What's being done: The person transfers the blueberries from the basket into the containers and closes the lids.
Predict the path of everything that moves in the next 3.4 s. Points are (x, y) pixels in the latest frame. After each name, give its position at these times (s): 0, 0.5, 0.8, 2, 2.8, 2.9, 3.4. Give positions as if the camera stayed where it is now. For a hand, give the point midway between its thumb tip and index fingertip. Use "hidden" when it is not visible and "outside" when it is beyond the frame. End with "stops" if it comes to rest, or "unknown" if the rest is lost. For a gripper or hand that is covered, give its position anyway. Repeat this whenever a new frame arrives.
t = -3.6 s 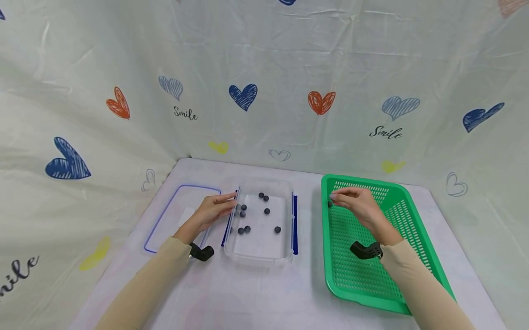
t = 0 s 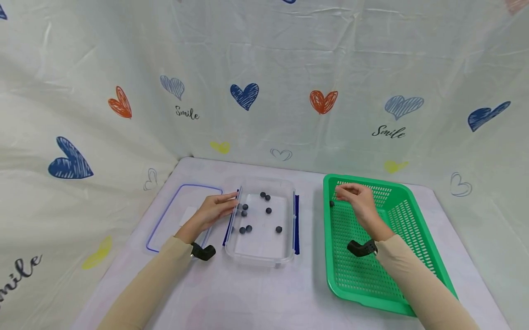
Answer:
blueberry: (331, 204) (331, 204) (331, 204) (332, 204) (336, 195) (337, 192) (324, 184)
right hand: (336, 189) (336, 196) (335, 199) (332, 202) (338, 192) (340, 189) (324, 182)

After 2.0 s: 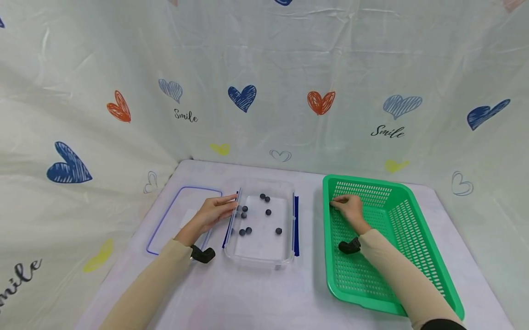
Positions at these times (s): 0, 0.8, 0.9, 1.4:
blueberry: (331, 204) (335, 195) (336, 193) (321, 185)
right hand: (332, 202) (337, 193) (339, 189) (322, 183)

